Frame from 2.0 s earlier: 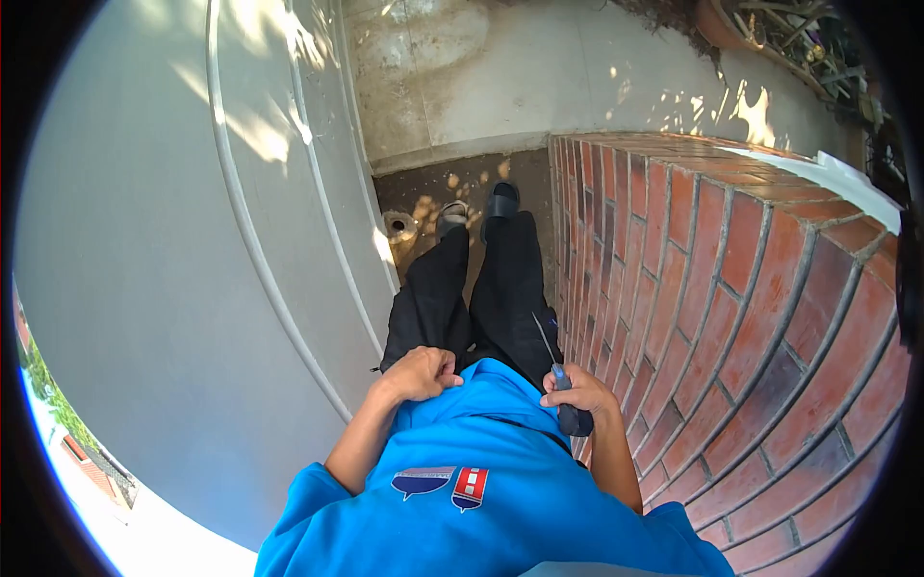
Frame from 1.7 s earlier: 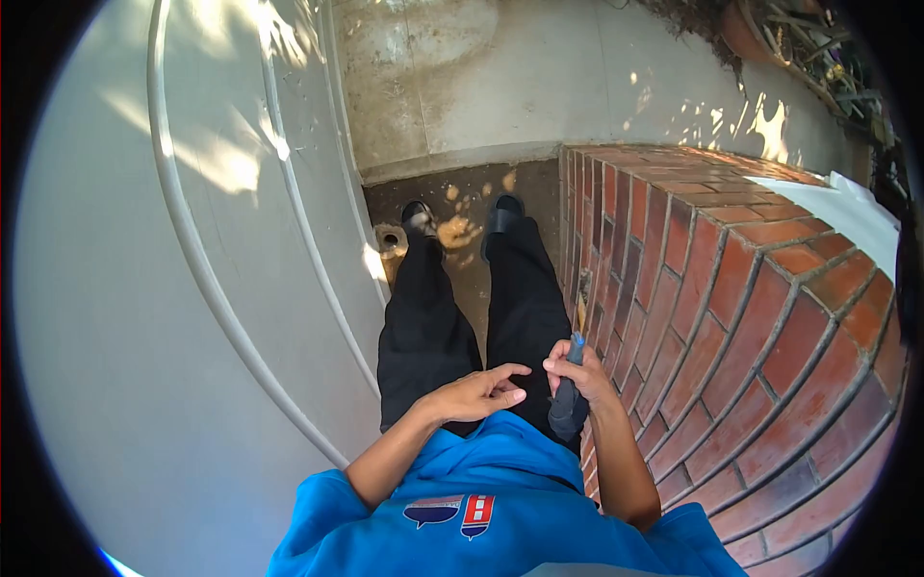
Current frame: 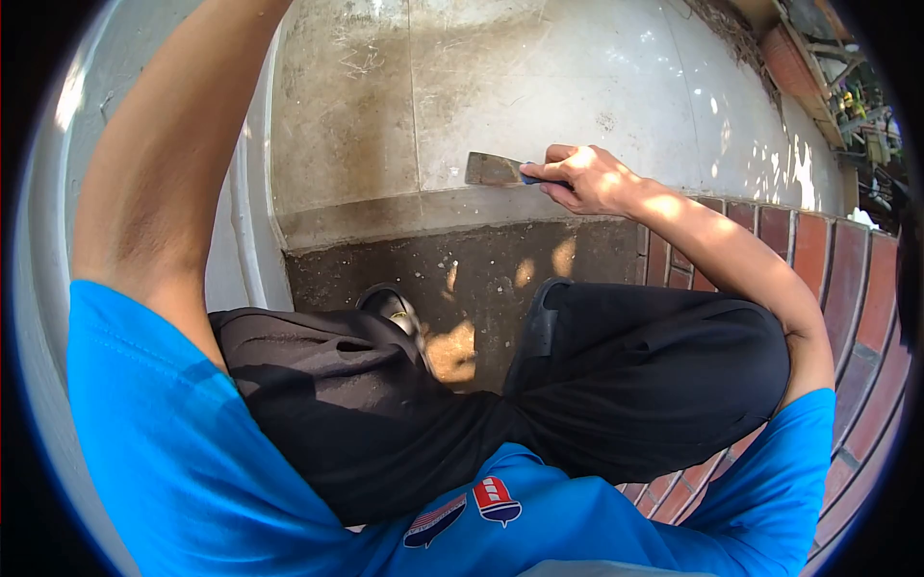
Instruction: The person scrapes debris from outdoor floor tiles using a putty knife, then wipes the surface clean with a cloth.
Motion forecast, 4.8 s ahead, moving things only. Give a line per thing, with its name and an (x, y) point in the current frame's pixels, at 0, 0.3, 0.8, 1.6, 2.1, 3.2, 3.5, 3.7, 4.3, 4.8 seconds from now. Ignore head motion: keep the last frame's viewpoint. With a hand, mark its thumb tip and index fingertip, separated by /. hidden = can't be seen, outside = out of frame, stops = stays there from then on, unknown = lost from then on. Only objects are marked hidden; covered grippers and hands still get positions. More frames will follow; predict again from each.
putty knife with blue handle: hidden hidden hidden (508, 173) (506, 167) (489, 140) (470, 165) (488, 83) (536, 98) (546, 91)
dark wadded cloth: hidden hidden hidden (468, 76) (402, 85) (371, 41) (369, 38) (374, 37) (401, 13) outside

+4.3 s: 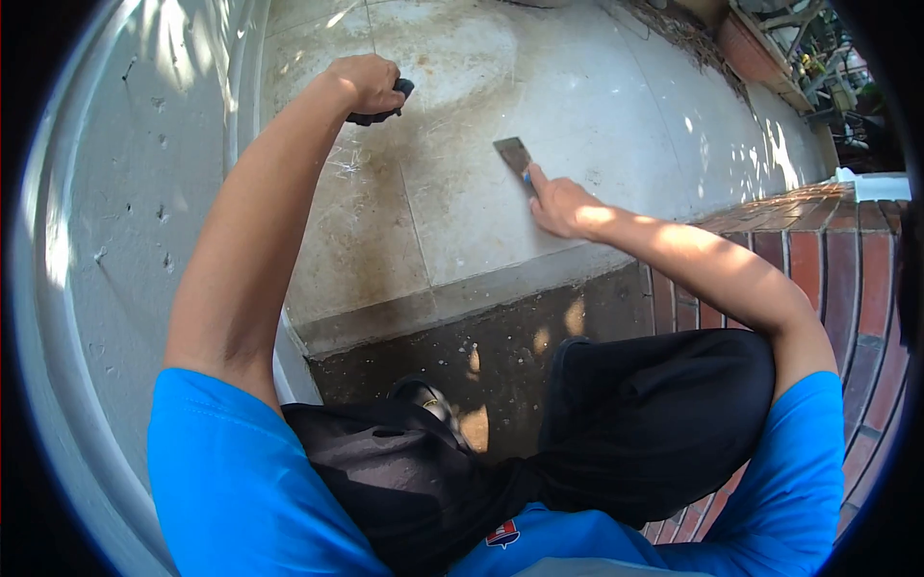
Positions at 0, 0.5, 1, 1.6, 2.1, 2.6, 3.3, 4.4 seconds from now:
putty knife with blue handle: (525, 173) (534, 163) (534, 144) (532, 139) (535, 131) (577, 103) (613, 251) (617, 223)
dark wadded cloth: (380, 105) (395, 83) (415, 81) (419, 86) (439, 98) (465, 108) (451, 119) (479, 123)
left hand: (394, 96)/(380, 91) (393, 87)/(383, 78) (412, 85)/(401, 75) (415, 92)/(405, 79) (437, 103)/(425, 90) (465, 113)/(451, 101) (443, 123)/(434, 111) (476, 129)/(466, 116)
right hand: (536, 201)/(537, 172) (550, 190)/(547, 162) (549, 166)/(549, 156) (544, 164)/(547, 155) (549, 160)/(550, 158) (595, 128)/(587, 113) (615, 283)/(615, 252) (624, 249)/(621, 231)

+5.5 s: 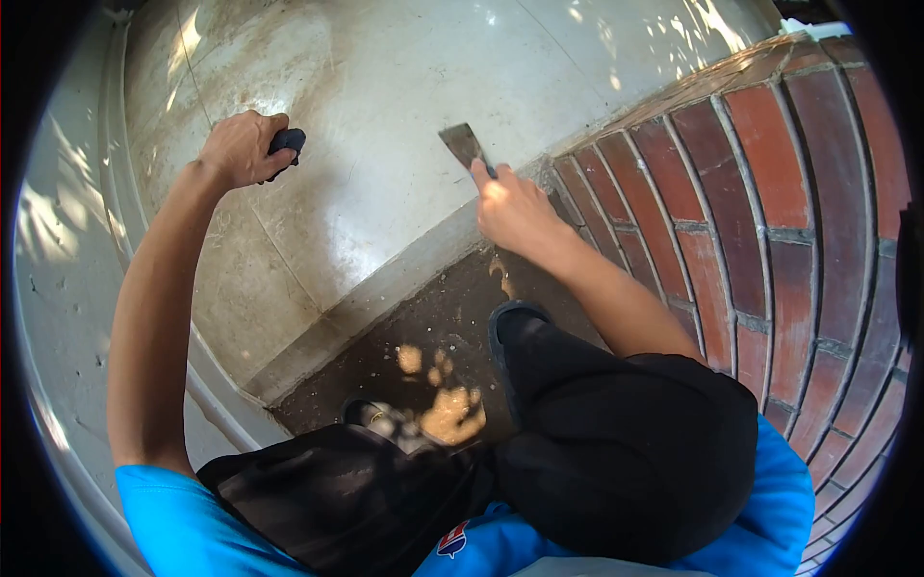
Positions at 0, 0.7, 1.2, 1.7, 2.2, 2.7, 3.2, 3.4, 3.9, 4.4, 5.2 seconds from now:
putty knife with blue handle: (478, 163) (422, 134) (420, 116) (427, 48) (410, 101) (388, 190) (372, 174) (388, 191) (487, 174) (439, 163) (396, 247)
dark wadded cloth: (284, 143) (254, 125) (239, 131) (237, 138) (254, 115) (254, 110) (276, 117) (327, 93) (274, 133) (219, 187) (164, 180)
left hand: (284, 151)/(271, 138) (257, 134)/(245, 122) (242, 142)/(230, 129) (238, 147)/(225, 136) (256, 121)/(243, 114) (252, 111)/(242, 109) (268, 105)/(272, 94) (324, 87)/(321, 80) (272, 144)/(261, 133) (217, 199)/(206, 189) (166, 188)/(154, 182)
right hand: (489, 201)/(484, 161) (434, 164)/(432, 132) (432, 147)/(439, 129) (440, 72)/(441, 76) (421, 129)/(423, 108) (401, 220)/(402, 187) (383, 213)/(386, 170) (410, 226)/(407, 179) (480, 210)/(502, 161) (426, 200)/(452, 156) (419, 256)/(409, 234)

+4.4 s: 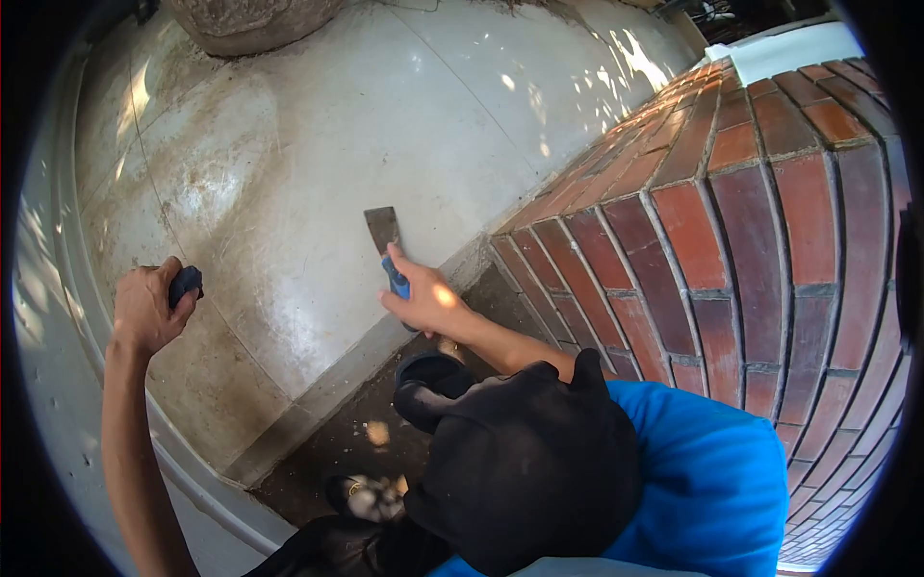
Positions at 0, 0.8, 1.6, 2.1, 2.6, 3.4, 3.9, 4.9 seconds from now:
putty knife with blue handle: (390, 257) (360, 340) (269, 381) (235, 339) (198, 396) (167, 396) (170, 389) (240, 414)
dark wadded cloth: (183, 286) (126, 274) (127, 315) (126, 300) (118, 280) (114, 312) (120, 311) (108, 317)
left hand: (183, 298)/(171, 287) (130, 283)/(116, 274) (124, 302)/(108, 295) (123, 300)/(109, 296) (117, 294)/(107, 289) (109, 302)/(102, 299) stops
right hand: (383, 296)/(401, 247) (383, 348)/(371, 328) (304, 391)/(288, 374) (262, 358)/(251, 330) (227, 408)/(206, 383) (189, 408)/(186, 390) (193, 403)/(193, 387) (264, 412)/(246, 398)

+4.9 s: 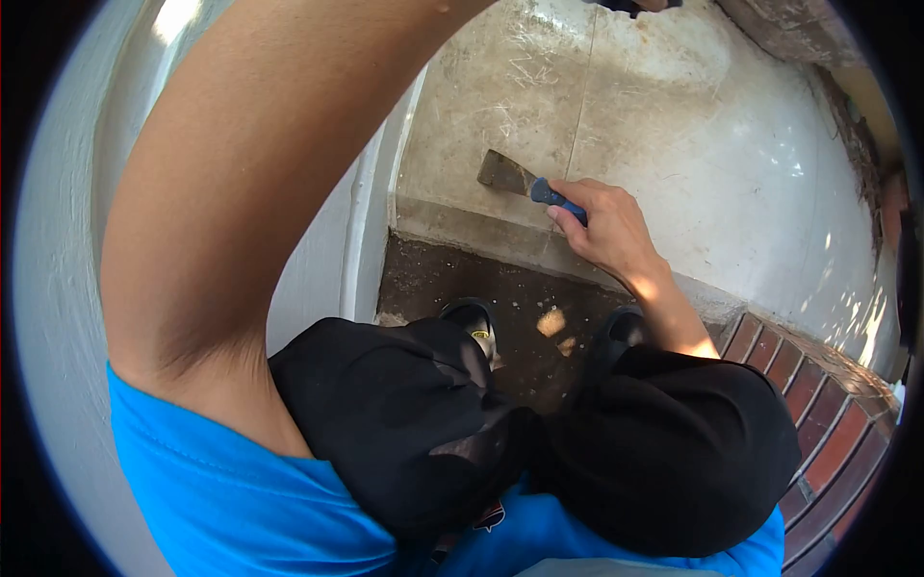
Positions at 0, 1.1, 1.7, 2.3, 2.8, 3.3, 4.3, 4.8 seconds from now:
putty knife with blue handle: (536, 189) (468, 232) (437, 233) (433, 233) (427, 231) (429, 231) (438, 209) (438, 209)
dark wadded cloth: (624, 6) (484, 262) (460, 261) (454, 266) (444, 266) (444, 266) (437, 233) (435, 238)
left hand: (662, 10)/outside (492, 262)/(485, 218) (461, 259)/(447, 219) (458, 250)/(440, 221) (455, 249)/(437, 221) (454, 252)/(438, 220) (445, 233)/(450, 192) (442, 233)/(449, 193)
right hand: (561, 214)/(557, 188) (502, 267)/(490, 233) (467, 273)/(457, 236) (462, 278)/(452, 237) (459, 283)/(449, 238) (460, 282)/(450, 237) (452, 252)/(448, 217) (448, 252)/(450, 208)

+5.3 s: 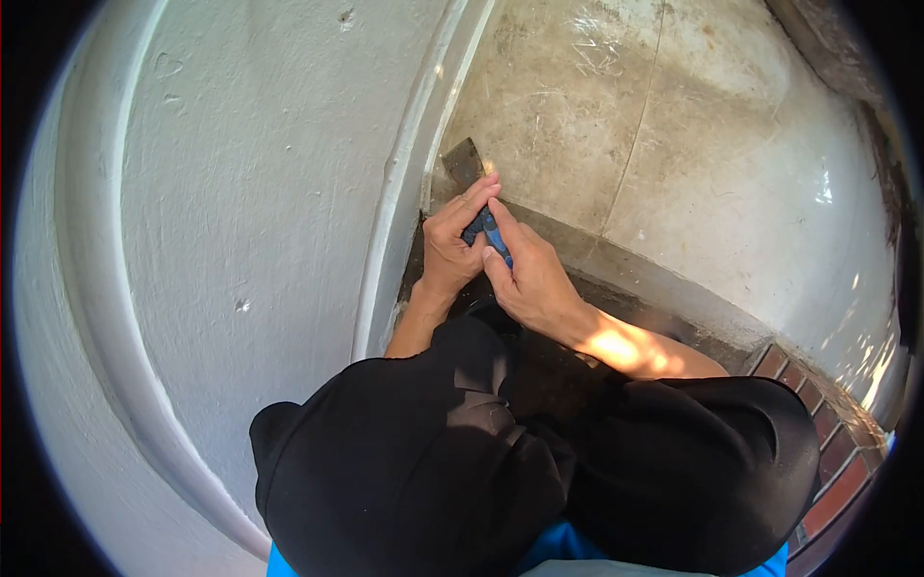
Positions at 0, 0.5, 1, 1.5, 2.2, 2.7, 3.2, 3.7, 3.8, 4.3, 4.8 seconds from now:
putty knife with blue handle: (481, 198) (479, 195) (480, 195) (479, 208) (478, 205) (504, 212) (545, 182) (579, 170) (597, 126) (569, 47) (565, 16)
dark wadded cloth: (474, 229) (470, 226) (470, 225) (473, 239) (471, 235) (499, 243) (534, 212) (564, 200) (573, 185) (561, 187) (562, 211)
left hand: (482, 220)/(495, 181) (479, 220)/(493, 181) (480, 221)/(497, 180) (481, 233)/(495, 194) (479, 234)/(495, 192) (503, 235)/(520, 193) (542, 192)/(558, 158) (572, 195)/(592, 153) (579, 183)/(592, 136) (573, 186)/(571, 156) (575, 211)/(577, 188)
right hand: (490, 248)/(495, 201) (488, 250)/(495, 201) (490, 247)/(496, 198) (492, 260)/(495, 208) (492, 258)/(496, 206) (520, 259)/(523, 206) (546, 233)/(558, 176) (586, 232)/(594, 181) (596, 185)/(606, 140) (561, 92)/(570, 59) (564, 53)/(577, 39)

